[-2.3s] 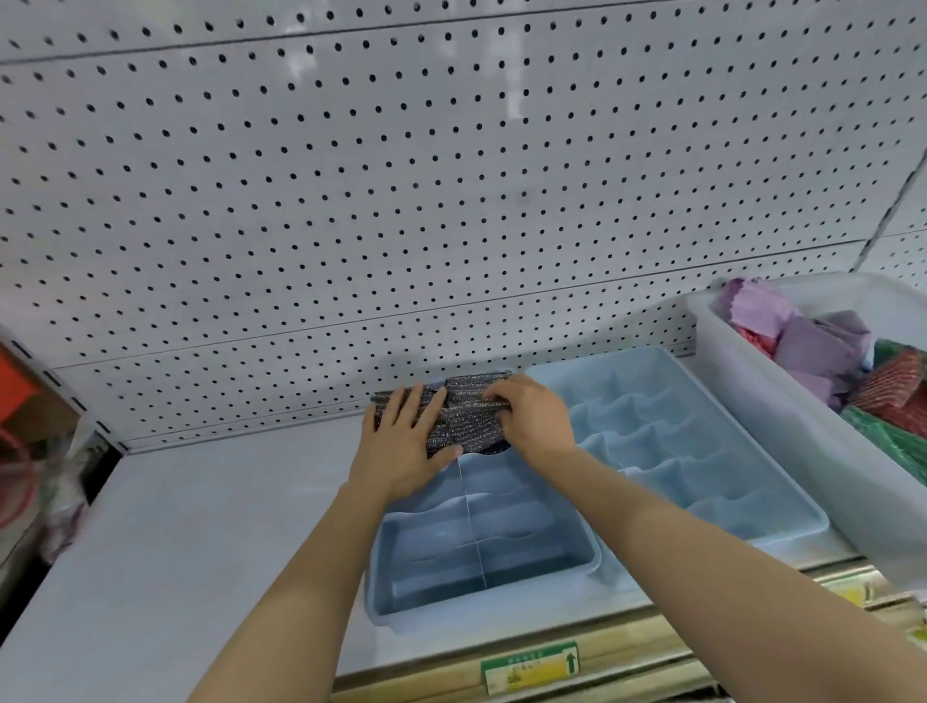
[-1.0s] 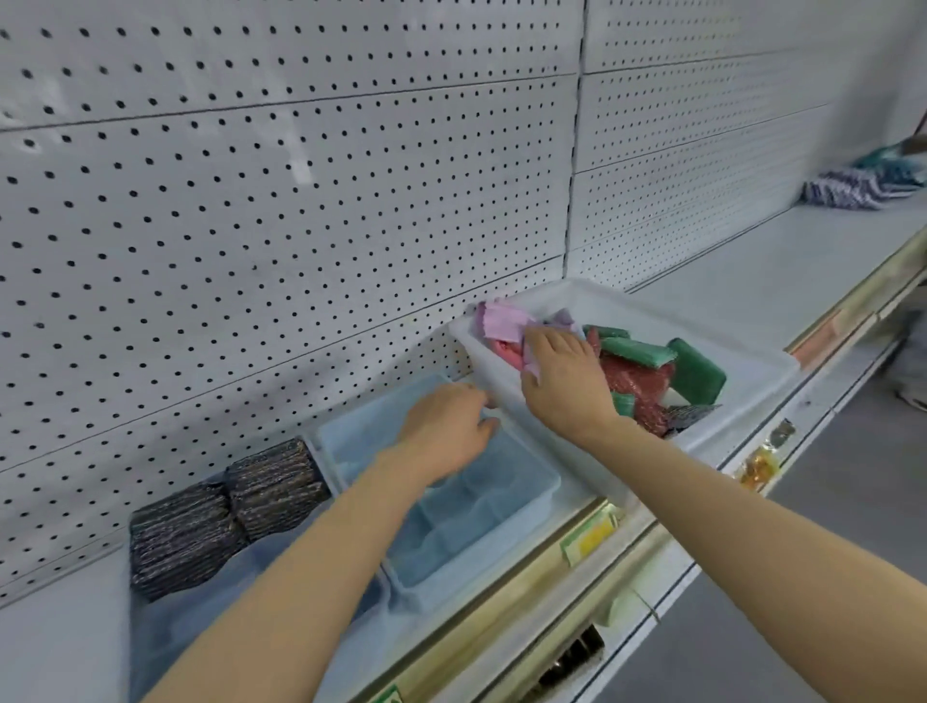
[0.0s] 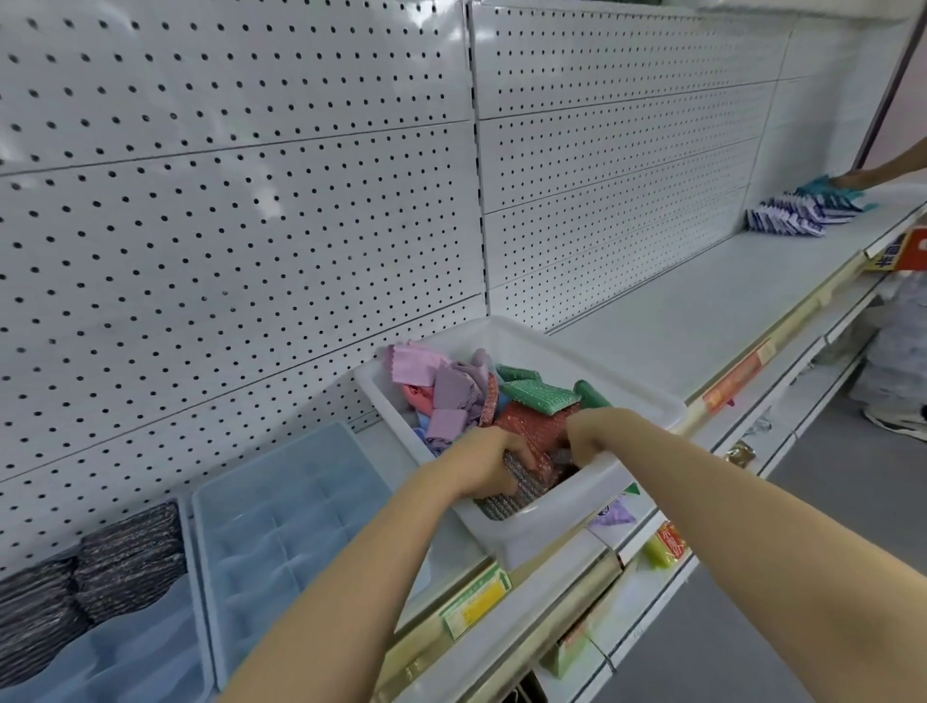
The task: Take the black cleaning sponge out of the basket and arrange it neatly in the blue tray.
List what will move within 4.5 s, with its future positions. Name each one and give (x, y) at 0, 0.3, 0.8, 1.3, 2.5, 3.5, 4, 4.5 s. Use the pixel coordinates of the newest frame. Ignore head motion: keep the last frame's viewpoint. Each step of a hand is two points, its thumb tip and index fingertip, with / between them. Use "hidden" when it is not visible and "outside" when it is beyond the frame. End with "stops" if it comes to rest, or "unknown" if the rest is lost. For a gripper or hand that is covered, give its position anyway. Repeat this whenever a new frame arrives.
black cleaning sponge: (513, 490) (470, 416) (265, 443) outside hidden hidden hidden hidden
black cleaning sponge: hidden (561, 404) (383, 423) (195, 502) (8, 679) (18, 689) stops
left hand: (509, 484)/(536, 465) (478, 408)/(480, 375) (256, 440)/(246, 407) outside (2, 661)/(1, 593) (388, 477)/(401, 451) (583, 457)/(577, 477) (594, 444)/(585, 433)
right hand: (578, 458)/(583, 457) (553, 402)/(549, 374) (402, 416)/(400, 387) (238, 500)/(217, 474) (32, 668)/(12, 643) (432, 427)/(435, 381) (582, 373)/(586, 333) (568, 365)/(563, 329)

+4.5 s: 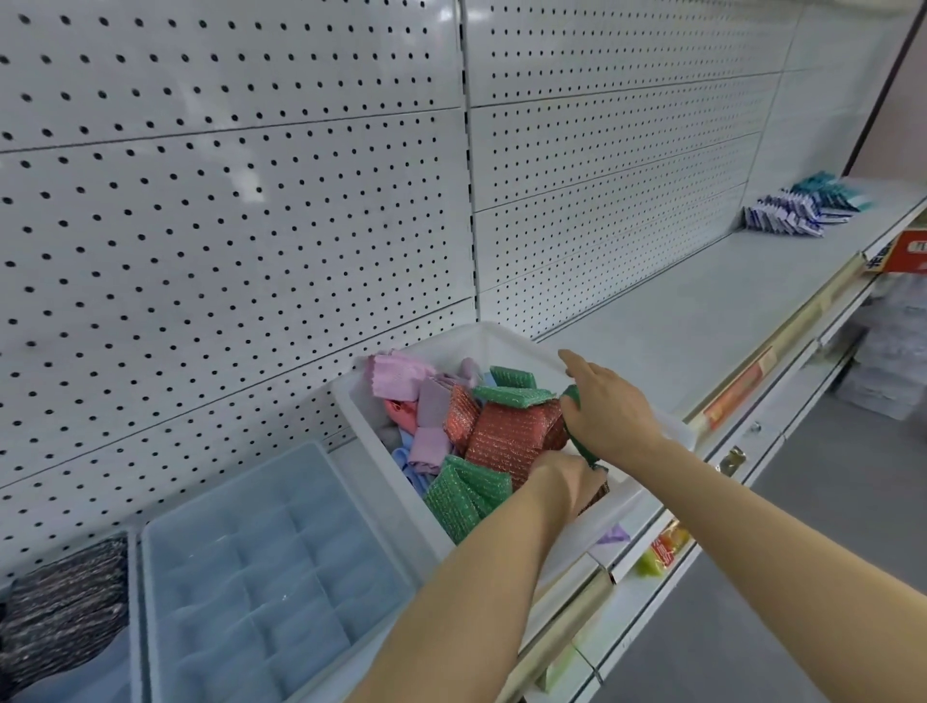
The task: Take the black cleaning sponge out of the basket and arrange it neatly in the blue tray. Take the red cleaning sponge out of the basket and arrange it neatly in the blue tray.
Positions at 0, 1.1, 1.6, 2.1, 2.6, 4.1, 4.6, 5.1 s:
black cleaning sponge: hidden (315, 457) (110, 528) outside outside outside outside hidden
red cleaning sponge: hidden (466, 416) (337, 406) (140, 548) (47, 638) (67, 665) stops
left hand: (593, 470)/(582, 455) (286, 475)/(299, 405) (77, 563)/(81, 524) outside outside (149, 570)/(133, 512) (484, 481)/(492, 478) (490, 462)/(499, 446)
right hand: (568, 388)/(563, 347) (478, 399)/(457, 393) (350, 394)/(326, 369) (162, 540)/(117, 521) (73, 621)/outside (213, 544)/(226, 475) (502, 424)/(506, 371) (542, 428)/(524, 396)

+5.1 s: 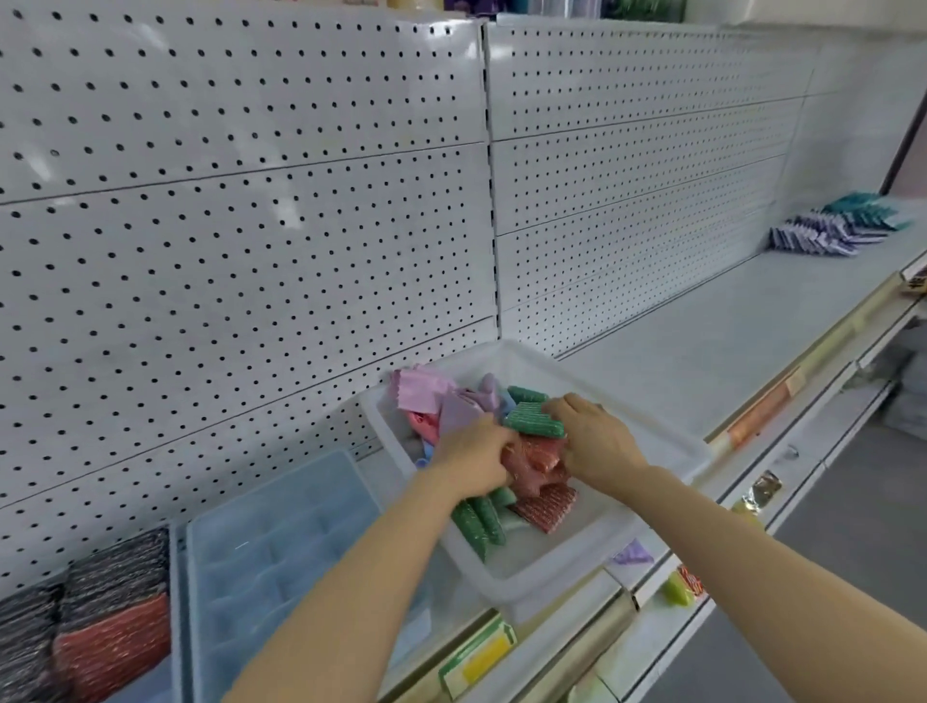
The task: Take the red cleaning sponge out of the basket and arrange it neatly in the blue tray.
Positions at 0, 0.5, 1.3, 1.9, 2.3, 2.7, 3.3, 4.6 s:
red cleaning sponge: (519, 467) (483, 426) (194, 486) (89, 658) (96, 671) hidden hidden hidden
red cleaning sponge: hidden (510, 465) (340, 435) (133, 561) (79, 620) (67, 664) (98, 667) (98, 667)
left hand: (508, 471)/(517, 456) (469, 433)/(475, 418) (237, 460)/(235, 438) (120, 631)/(137, 600) (125, 646)/(56, 587) (46, 698)/outside outside/(6, 654) (478, 455)/(480, 458)
right hand: (559, 440)/(542, 409) (531, 441)/(496, 422) (368, 429)/(349, 394) (190, 539)/(154, 514) (130, 600)/(90, 574) (147, 662)/(114, 638) (103, 672)/(81, 597) (535, 435)/(535, 393)

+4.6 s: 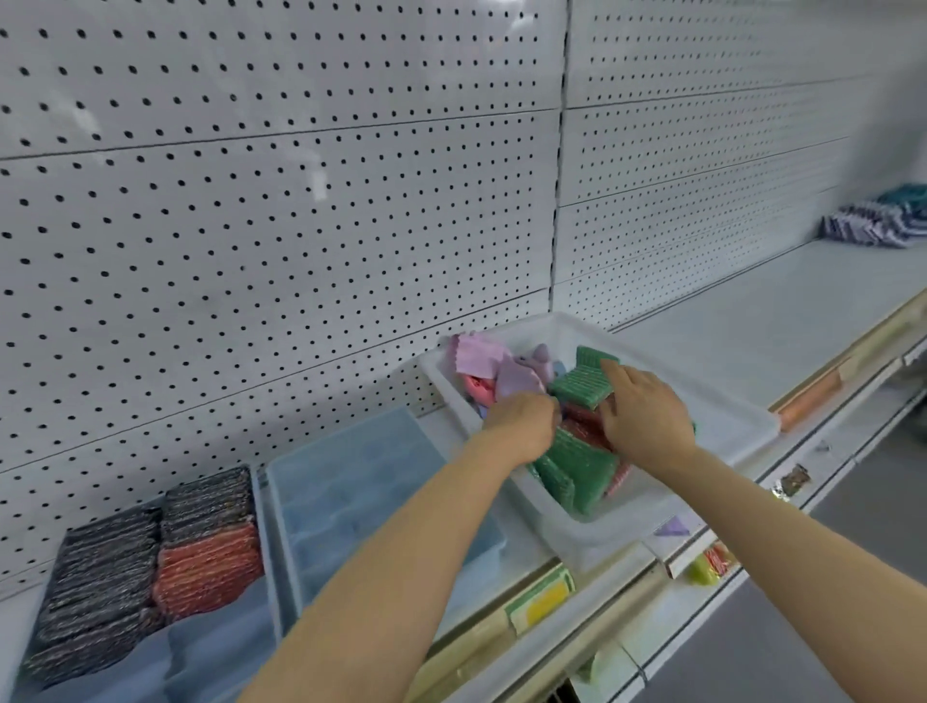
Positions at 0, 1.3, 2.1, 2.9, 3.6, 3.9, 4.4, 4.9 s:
red cleaning sponge: hidden (523, 350) (63, 582) (95, 689) hidden hidden hidden hidden
red cleaning sponge: hidden (587, 355) (281, 471) (98, 625) (121, 672) stops
left hand: (548, 414)/(547, 419) (515, 341)/(520, 314) (77, 561)/(91, 516) (104, 643)/(97, 575) (109, 682)/(73, 610) (165, 661)/(130, 557) (494, 461)/(487, 434) (592, 420)/(616, 417)
right hand: (606, 398)/(606, 358) (587, 345)/(576, 322) (319, 462)/(287, 432) (149, 611)/(101, 585) (140, 674)/(118, 595) (204, 586)/(199, 525) (546, 425)/(543, 386) (662, 395)/(659, 357)

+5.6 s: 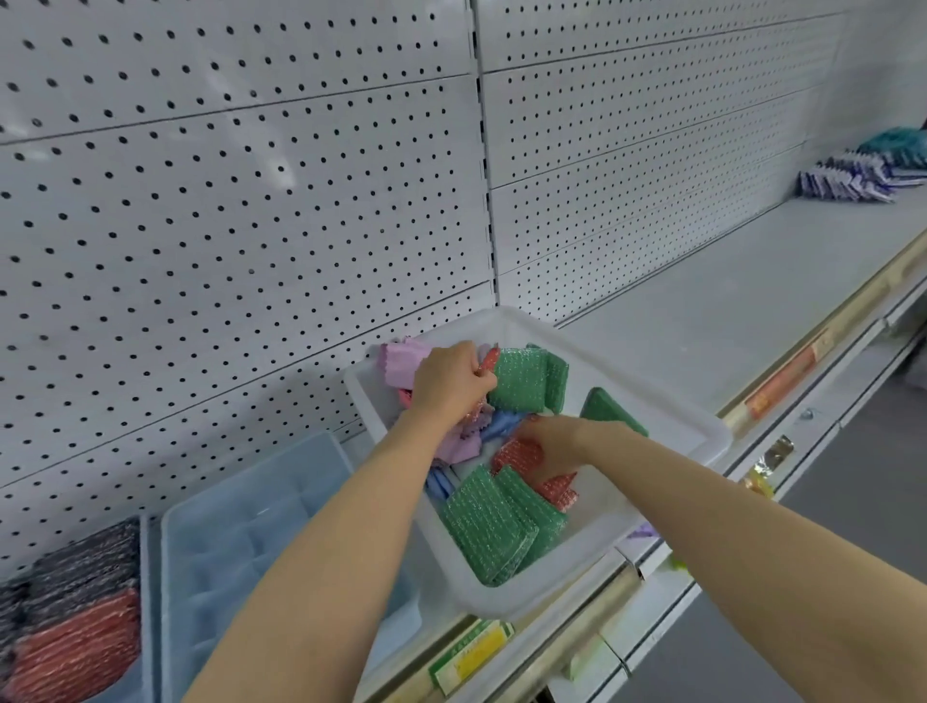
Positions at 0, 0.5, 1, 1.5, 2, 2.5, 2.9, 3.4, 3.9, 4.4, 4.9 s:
red cleaning sponge: (488, 362) (422, 392) (117, 525) outside outside outside stops
red cleaning sponge: (521, 461) (504, 404) (266, 489) (37, 646) outside (69, 691) (99, 681) stops
red cleaning sponge: hidden hidden hidden hidden hidden hidden hidden hidden hidden (548, 488) (460, 405)
red cleaning sponge: hidden hidden hidden hidden hidden hidden hidden hidden hidden (558, 451) (517, 447)
left hand: (483, 373)/(473, 376) (443, 369)/(421, 352) (147, 503)/(154, 459) outside outside outside outside/(6, 699) (214, 564)/(206, 485) (536, 453)/(552, 464) (535, 505)/(547, 453) (471, 406)/(458, 374)
right hand: (528, 477)/(521, 443) (508, 400)/(491, 365) (276, 483)/(252, 441) (74, 624)/(17, 606) (42, 683)/outside (122, 669)/(59, 643) outside/(59, 611) (283, 511)/(299, 435) (558, 413)/(558, 351) (556, 415)/(540, 375) (530, 482)/(519, 425)

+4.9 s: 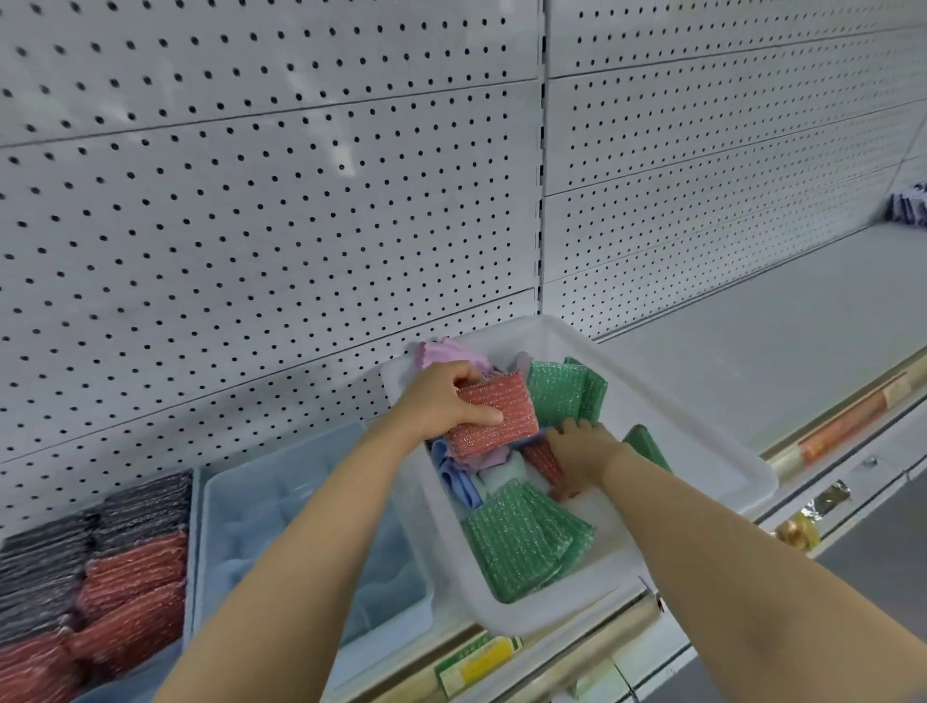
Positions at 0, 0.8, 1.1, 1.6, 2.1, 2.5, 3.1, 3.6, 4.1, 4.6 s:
red cleaning sponge: (491, 415) (274, 452) (96, 545) (123, 608) (170, 610) hidden hidden hidden hidden hidden
red cleaning sponge: (545, 461) (406, 440) (248, 507) (196, 523) (177, 537) (132, 623) (144, 622) stops
left hand: (501, 416)/(492, 382) (283, 451)/(278, 426) (99, 544)/(106, 512) (119, 606)/(122, 571) (156, 619)/(149, 572) (46, 673)/(48, 600) (49, 669)/(27, 598) (68, 672)/(80, 618) (163, 554)/(147, 494) (504, 564)/(537, 508)
right hand: (554, 498)/(549, 438) (403, 441)/(393, 398) (241, 512)/(212, 471) (182, 532)/(159, 497) (153, 549)/(127, 515) (111, 635)/(72, 624) (114, 628)/(79, 556) (70, 662)/(109, 566) (276, 524)/(291, 455) (572, 440)/(579, 389)

